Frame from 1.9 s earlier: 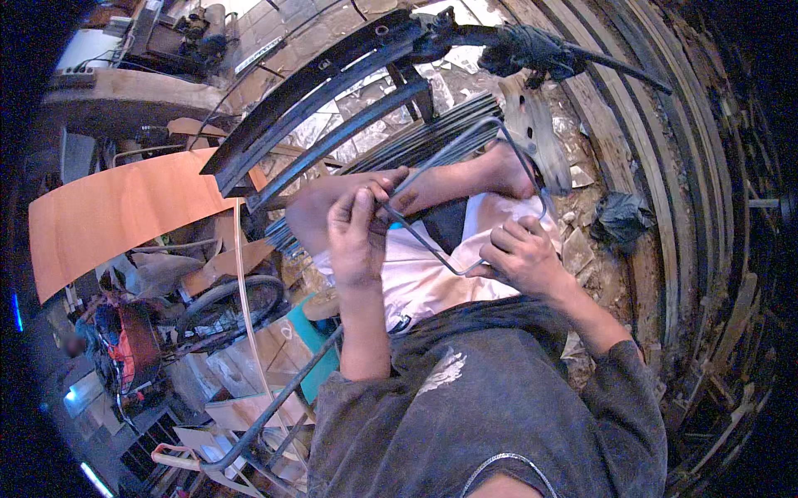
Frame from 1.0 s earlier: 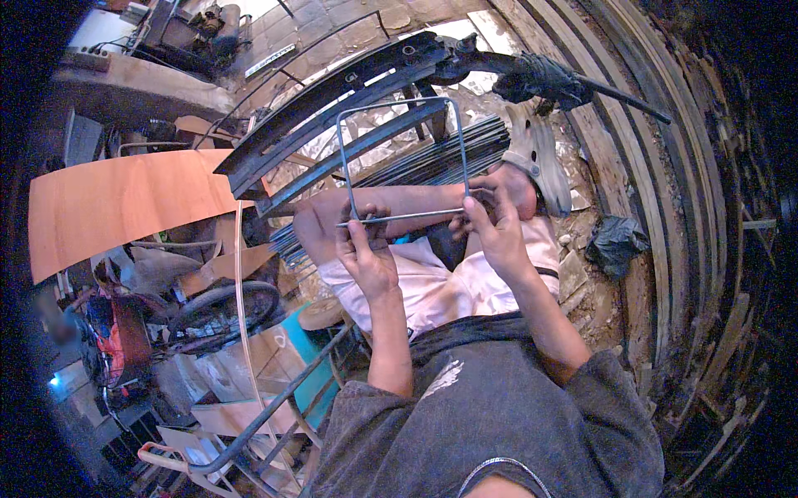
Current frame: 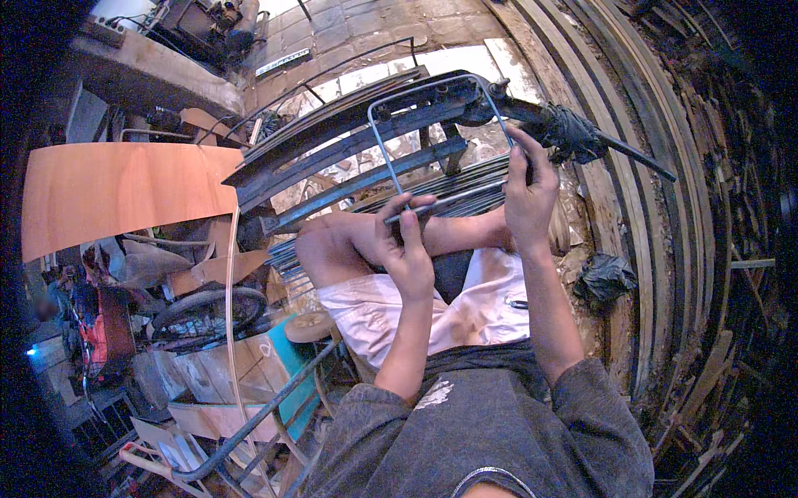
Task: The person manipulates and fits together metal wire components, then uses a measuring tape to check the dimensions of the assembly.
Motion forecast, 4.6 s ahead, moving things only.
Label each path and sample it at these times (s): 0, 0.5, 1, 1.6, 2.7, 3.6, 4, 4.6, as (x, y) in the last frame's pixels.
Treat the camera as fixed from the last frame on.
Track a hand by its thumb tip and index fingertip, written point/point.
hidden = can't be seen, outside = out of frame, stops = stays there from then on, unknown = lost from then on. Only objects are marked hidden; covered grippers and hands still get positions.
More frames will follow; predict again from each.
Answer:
square bent metal wire frame: (446, 137) (450, 142) (446, 144) (443, 144) (449, 141) (450, 120) (396, 133) (372, 223)
cloth-wrapped metal bender lever: (574, 132) (574, 132) (573, 134) (573, 141) (574, 132) (579, 134) (579, 134) (557, 128)
left hand: (406, 211)/(403, 194) (410, 207)/(408, 191) (402, 207)/(405, 193) (379, 211)/(388, 202) (396, 215)/(400, 205) (395, 169)/(377, 162) (318, 313)/(335, 208) (338, 251)/(350, 230)
right hand: (517, 152)/(512, 133) (511, 148)/(506, 128) (614, 141)/(626, 146) (612, 147)/(624, 158) (614, 144)/(628, 140) (522, 114)/(503, 117) (520, 150)/(500, 141) (556, 118)/(554, 125)

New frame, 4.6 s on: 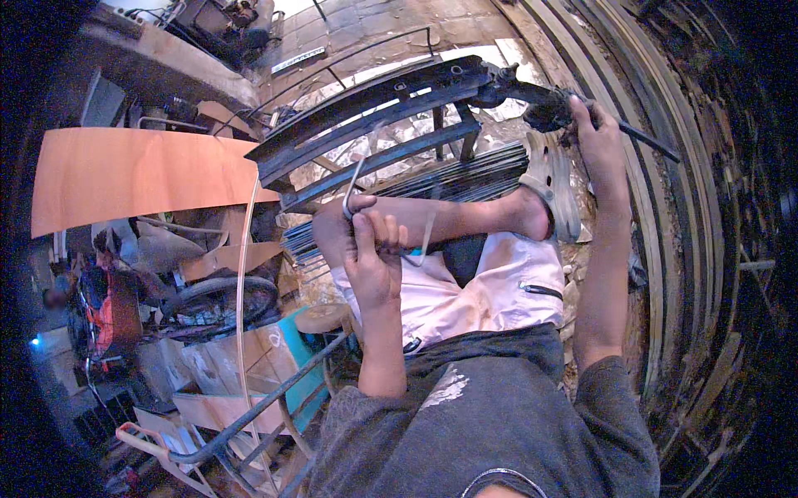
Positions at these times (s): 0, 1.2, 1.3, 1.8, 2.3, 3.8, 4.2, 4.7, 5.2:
square bent metal wire frame: (394, 189) (462, 114) (464, 115) (466, 122) (461, 119) (462, 123) (464, 121) (468, 123) (468, 128)
cloth-wrapped metal bender lever: (567, 111) (487, 16) (487, 16) (487, 16) (487, 16) (498, 29) (507, 34) stops
left hand: (361, 214)/(373, 195) (421, 139)/(400, 116) (422, 139)/(403, 118) (418, 142)/(428, 132) (400, 143)/(489, 117) (404, 178)/(498, 131) (418, 174)/(510, 135) (412, 181)/(505, 151) (403, 180)/(489, 176)
right hand: (565, 101)/(564, 110) (517, 113)/(512, 93) (518, 112)/(515, 86) (516, 120)/(507, 94) (517, 131)/(510, 96) (494, 2)/(498, 4) (517, 8)/outside outside (509, 3)/outside

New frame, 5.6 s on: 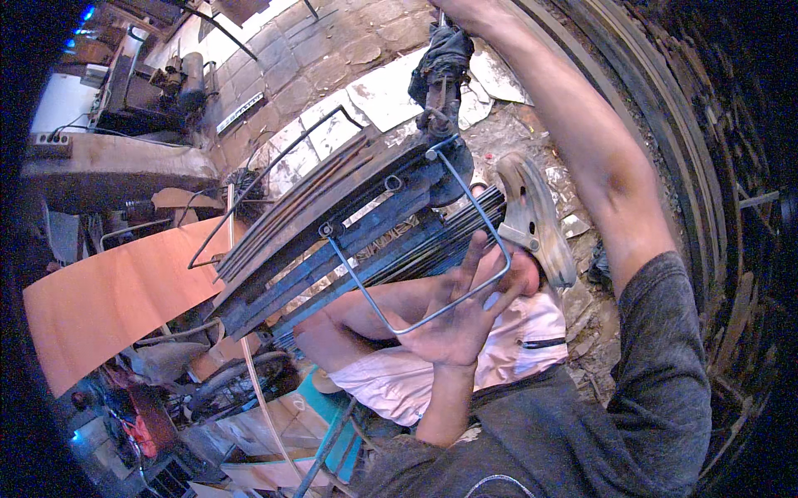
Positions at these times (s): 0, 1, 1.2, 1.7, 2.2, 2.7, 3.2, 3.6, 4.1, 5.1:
cloth-wrapped metal bender lever: (445, 55) (450, 51) (445, 53) (448, 55) (447, 57) (448, 58) (448, 61) (447, 59) (452, 60) (460, 64)
left hand: (372, 312)/(458, 262) (401, 265)/(452, 206) (388, 270)/(452, 210) (375, 285)/(448, 216) (387, 271)/(435, 218) (397, 265)/(437, 219) (416, 258)/(437, 219) (399, 267)/(440, 216) (387, 286)/(440, 220) (385, 288)/(439, 223)
right hand: (440, 9)/(436, 4) (448, 4)/(452, 8) (447, 4)/(451, 7) (449, 4)/(452, 8) (451, 5)/(454, 8) (451, 5)/(454, 8) (450, 5)/(453, 8) (449, 5)/(451, 7) (450, 5)/(452, 7) (472, 5)/(474, 5)

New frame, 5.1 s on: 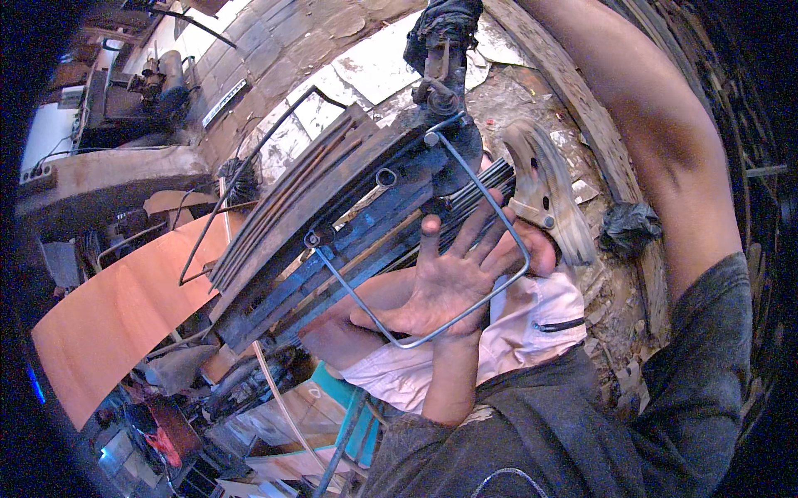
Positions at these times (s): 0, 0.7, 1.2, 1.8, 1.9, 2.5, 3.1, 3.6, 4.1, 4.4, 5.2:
square bent metal wire frame: (421, 238) (421, 242) (417, 242) (413, 249) (411, 249) (407, 252) (413, 244) (424, 227) (390, 194) (311, 373) (493, 447)
cloth-wrapped metal bender lever: (446, 26) (526, 46) (572, 97) (592, 128) (593, 135) (601, 149) (593, 129) (584, 121) stops
left hand: (383, 299)/(439, 218) (396, 278)/(432, 225) (394, 279)/(433, 221) (362, 313)/(440, 215) (355, 313)/(440, 213) (352, 306)/(434, 215) (348, 287)/(430, 210) (358, 263)/(408, 218) (338, 254)/(326, 243) (173, 425)/(176, 418) (391, 479)/(388, 433)
right hand: outside (560, 8)/(566, 5) (630, 77)/(634, 72) (650, 128)/(657, 129) (649, 136)/(657, 138) (652, 170)/(659, 170) (641, 155)/(641, 144) (645, 157)/(650, 135) (470, 163)/(451, 170) (615, 233)/(519, 170) (574, 417)/(567, 397)

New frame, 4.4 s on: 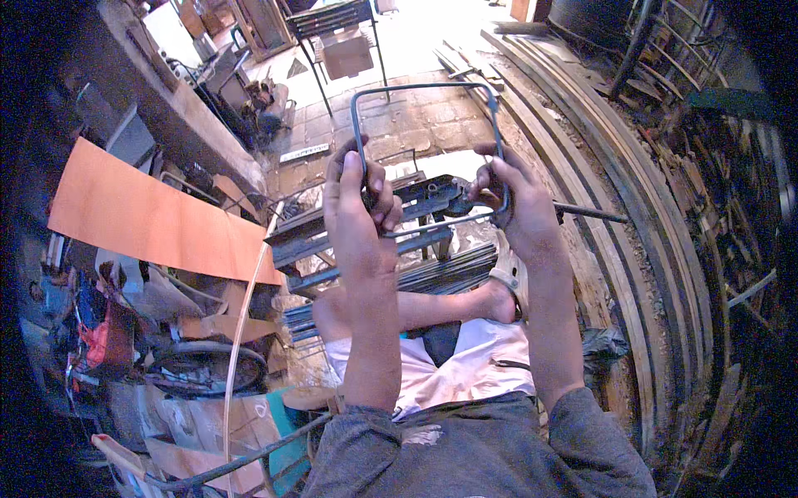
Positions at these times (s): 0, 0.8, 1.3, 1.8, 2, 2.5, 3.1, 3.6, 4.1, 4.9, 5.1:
square bent metal wire frame: (430, 159) (457, 324) (474, 376) (427, 400) (415, 405) (386, 411) (411, 392) (421, 368) (417, 366) (332, 381) (338, 381)
teal tape measure with yellow blade: hidden hidden hidden hidden hidden hidden (414, 356) (445, 341) (433, 355) (436, 355) (410, 354)
left hand: (350, 164)/(364, 159) (392, 295)/(405, 263) (419, 316)/(445, 331) (395, 399)/(408, 390) (369, 396)/(390, 392) (382, 419)/(389, 399) (374, 390)/(386, 372) (418, 347)/(425, 340) (436, 372)/(431, 370) (289, 377)/(282, 371) (291, 380)/(297, 383)
right hand: (496, 162)/(477, 153) (511, 298)/(505, 283) (519, 347)/(513, 334) (458, 385)/(451, 376) (443, 396)/(442, 386) (409, 354)/(400, 341) (428, 360)/(422, 336) (457, 358)/(470, 328) (456, 379)/(438, 356) (526, 382)/(493, 371) (512, 389)/(477, 377)

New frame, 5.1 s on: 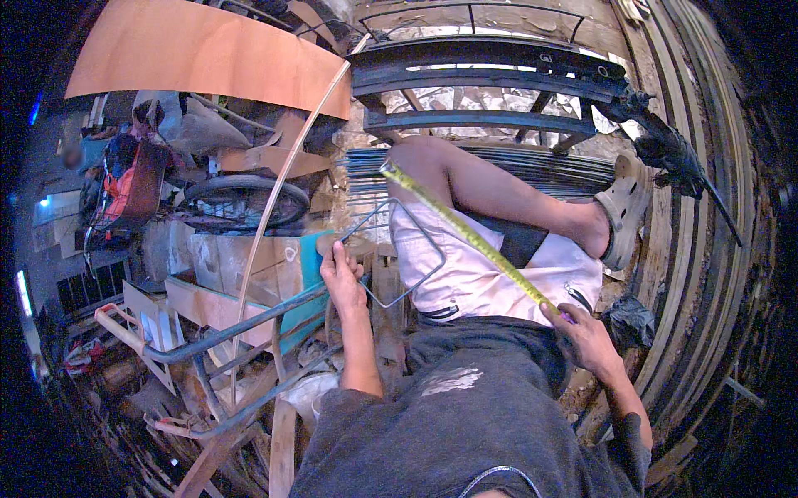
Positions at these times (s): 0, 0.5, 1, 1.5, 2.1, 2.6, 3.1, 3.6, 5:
square bent metal wire frame: (390, 253) (394, 188) (411, 187) (414, 179) (416, 180) (417, 183) stops
teal tape measure with yellow blade: (501, 261) (491, 268) (505, 254) (510, 246) (511, 248) stops
left hand: (334, 240)/(340, 244) (310, 196)/(323, 207) (313, 189)/(327, 202) (306, 181)/(324, 198) (313, 181)/(328, 198) (311, 179)/(327, 203) stops
right hand: (568, 338)/(546, 308) (552, 343)/(531, 315) (549, 337)/(539, 302) (562, 337)/(549, 301) (561, 339)/(550, 303) (557, 344)/(547, 304) stops

